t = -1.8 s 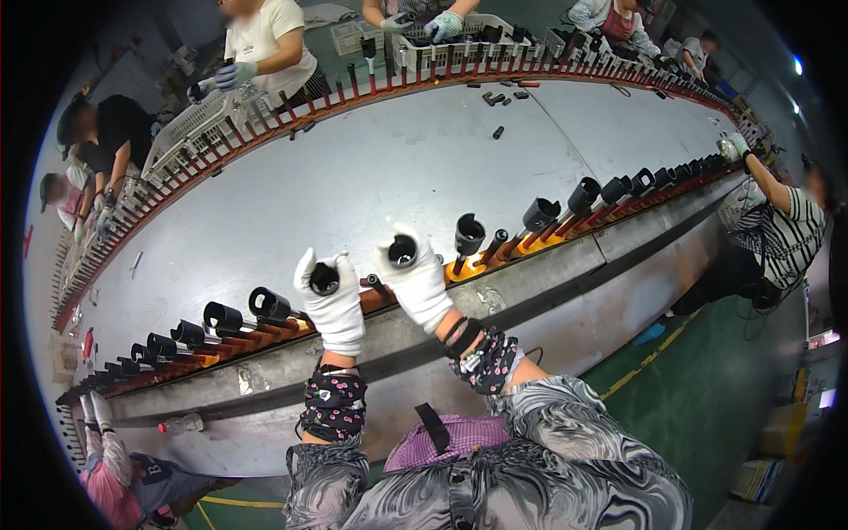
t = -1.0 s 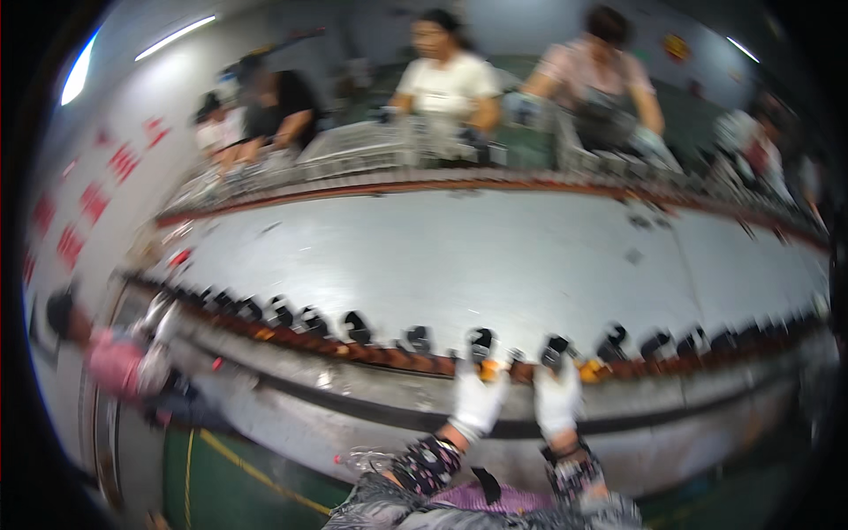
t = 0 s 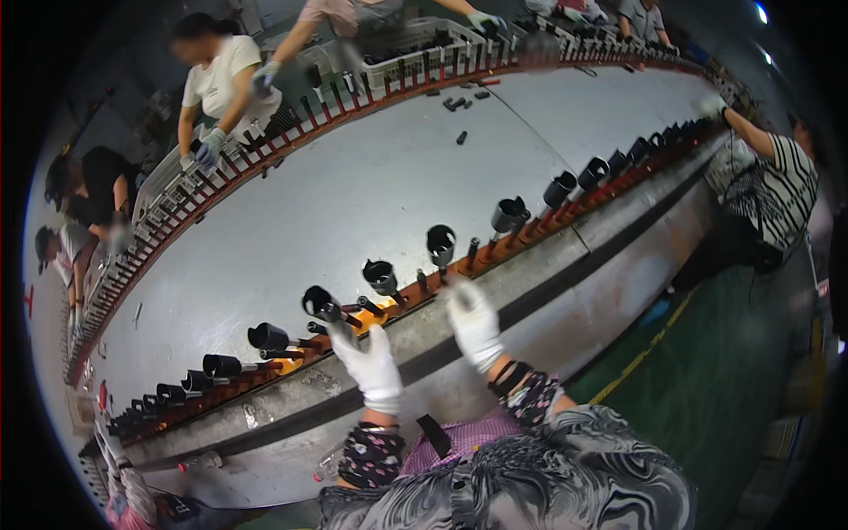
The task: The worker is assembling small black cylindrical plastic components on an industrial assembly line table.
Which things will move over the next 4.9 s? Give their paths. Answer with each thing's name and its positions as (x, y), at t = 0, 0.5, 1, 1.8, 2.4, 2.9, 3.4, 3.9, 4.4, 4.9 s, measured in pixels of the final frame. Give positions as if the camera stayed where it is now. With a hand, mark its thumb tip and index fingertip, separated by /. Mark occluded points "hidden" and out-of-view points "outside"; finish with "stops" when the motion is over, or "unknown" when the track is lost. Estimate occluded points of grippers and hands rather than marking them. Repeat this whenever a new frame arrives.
left hand: (378, 324)/(335, 310) (384, 249)/(349, 227) (518, 267)/(486, 238) (579, 237)/(551, 216) (598, 143)/(577, 131) (644, 133)/(617, 108) (651, 199)/(629, 178) (659, 116)/(634, 89) (715, 128)/(700, 97) (692, 121)/(674, 103)
right hand: (446, 295)/(451, 272) (413, 219)/(429, 191) (556, 186)/(585, 164) (618, 177)/(630, 162) (607, 159)/(609, 137) (644, 105)/(641, 93) (671, 142)/(677, 130) (659, 105)/(656, 87) (697, 92)/(701, 82) (693, 113)/(688, 99)

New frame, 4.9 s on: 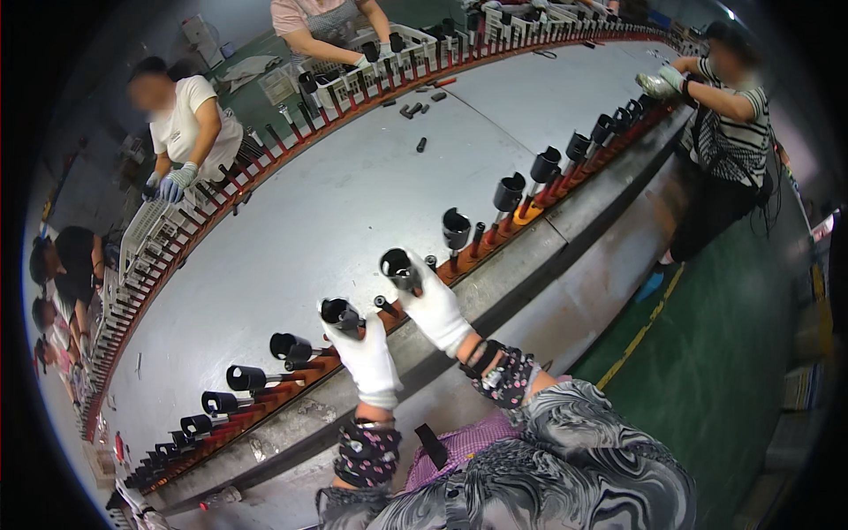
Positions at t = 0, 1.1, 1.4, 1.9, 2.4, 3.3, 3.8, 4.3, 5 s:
left hand: (369, 317)/(331, 300) (535, 224)/(511, 196) (500, 171)/(454, 154) (565, 158)/(536, 131) (551, 183)/(520, 175) (544, 168)/(517, 156) (576, 116)/(545, 98) (565, 193)/(535, 180) (576, 148)/(543, 132)
right hand: (400, 285)/(406, 254) (546, 155)/(563, 134) (508, 154)/(516, 130) (556, 125)/(561, 105) (582, 159)/(582, 144) (569, 154)/(560, 145) (569, 101)/(572, 86) (593, 139)/(597, 123) (597, 121)/(591, 105)

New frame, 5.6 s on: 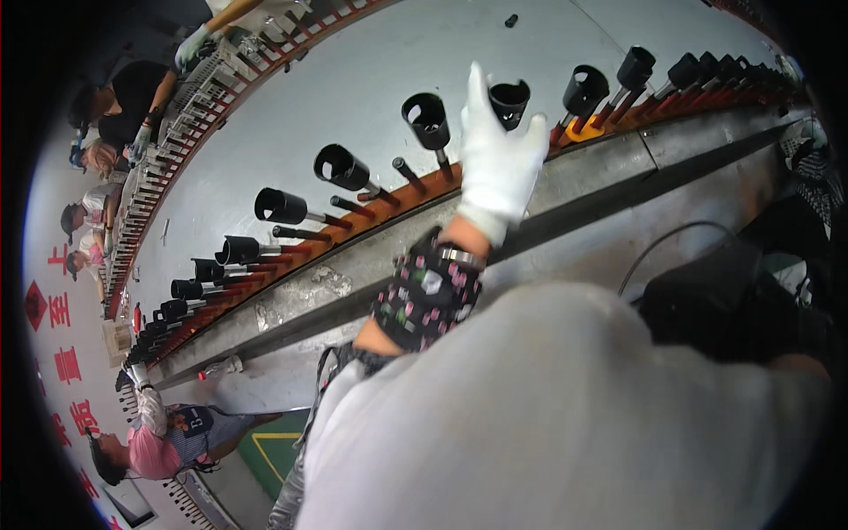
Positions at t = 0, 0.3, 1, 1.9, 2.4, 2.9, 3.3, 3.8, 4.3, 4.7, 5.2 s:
left hand: (538, 123)/(472, 72) (589, 201)/(554, 137) (564, 101)/(525, 64) (577, 55)/(535, 33) (661, 54)/(633, 18) (670, 98)/(646, 67) (648, 48)/(616, 28) (690, 41)/(663, 12) (669, 76)/(644, 60) (686, 34)/(661, 8) (698, 105)/(679, 79)
right hand: (465, 413)/(462, 362) (529, 480)/(523, 450) (640, 382)/(632, 356) (597, 46)/(606, 34) (647, 20)/(654, 12) (690, 57)/(700, 51) (659, 44)/(658, 22) (693, 28)/(694, 18) (699, 74)/(696, 67) (691, 26)/(690, 15) (721, 60)/(724, 56)

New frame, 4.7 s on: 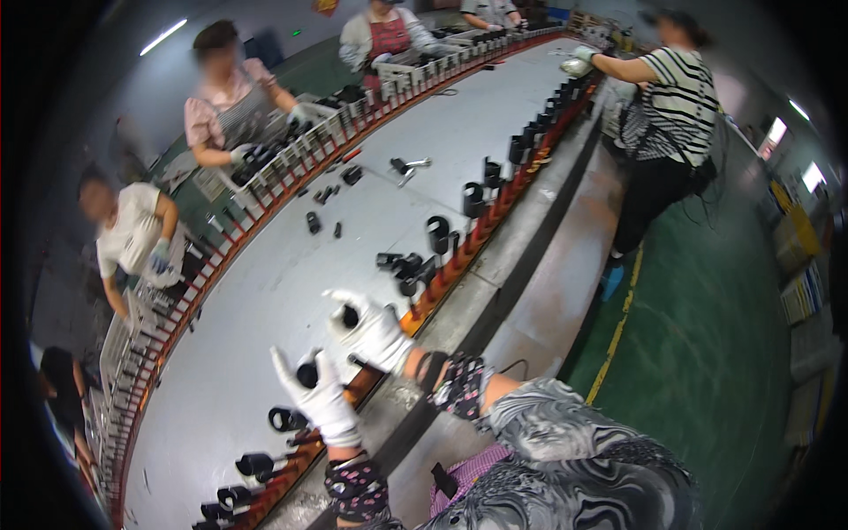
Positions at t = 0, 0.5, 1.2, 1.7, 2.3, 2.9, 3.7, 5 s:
left hand: (320, 359)/(276, 350) (390, 423)/(353, 408) (326, 410)/(290, 407) (333, 351)/(290, 338) (388, 395)/(343, 380) (333, 392)/(295, 388) (331, 389)/(303, 385) (384, 353)/(338, 342)
right hand: (333, 321)/(330, 294) (405, 322)/(422, 291) (378, 385)/(369, 358) (328, 321)/(328, 283) (373, 295)/(384, 259) (367, 370)/(361, 348) (362, 360)/(357, 339) (388, 263)/(394, 233)

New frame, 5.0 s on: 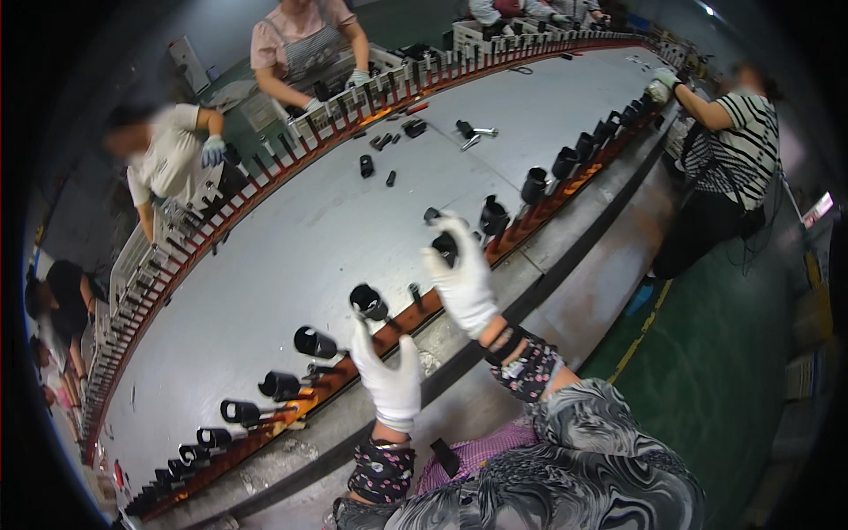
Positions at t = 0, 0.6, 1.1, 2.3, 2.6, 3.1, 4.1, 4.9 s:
left hand: (403, 341)/(358, 320) (385, 350)/(346, 342) (445, 244)/(408, 225) (424, 289)/(386, 283) (497, 329)/(461, 304) (434, 245)/(403, 226) (411, 272)/(366, 265) (472, 215)/(442, 210)
right hand: (433, 249)/(449, 218) (451, 294)/(452, 274) (454, 209)/(459, 186) (460, 270)/(458, 231) (530, 235)/(543, 212) (442, 218)/(448, 179) (446, 251)/(452, 199) (462, 232)/(462, 195)

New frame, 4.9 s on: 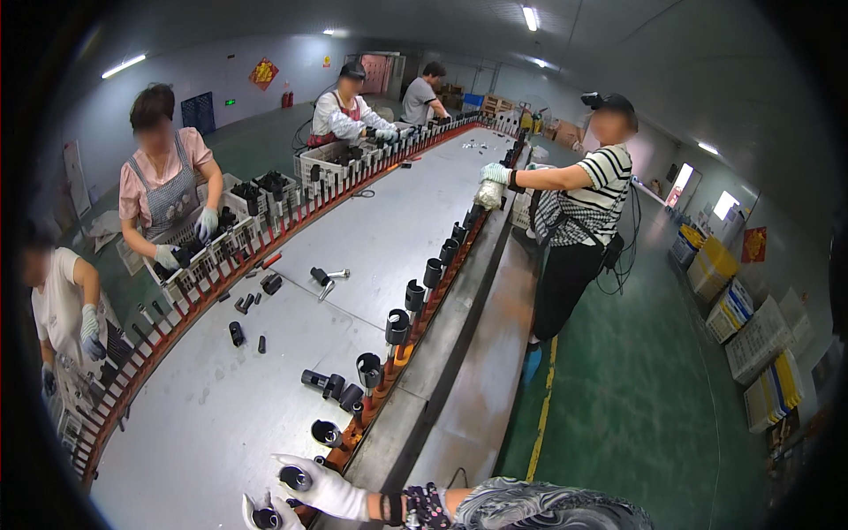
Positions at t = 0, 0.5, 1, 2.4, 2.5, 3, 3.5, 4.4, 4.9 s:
left hand: (283, 492)/(265, 483) (310, 483)/(259, 469) (380, 513)/(336, 501) (408, 428)/(361, 419) (390, 381)/(342, 368) (383, 505)/(346, 498) outside outside outside
right hand: (287, 486)/(278, 454) (314, 431)/(324, 394) (361, 415)/(369, 385) (392, 365)/(404, 323) (376, 336)/(379, 311) (388, 465)/(374, 446) outside outside outside

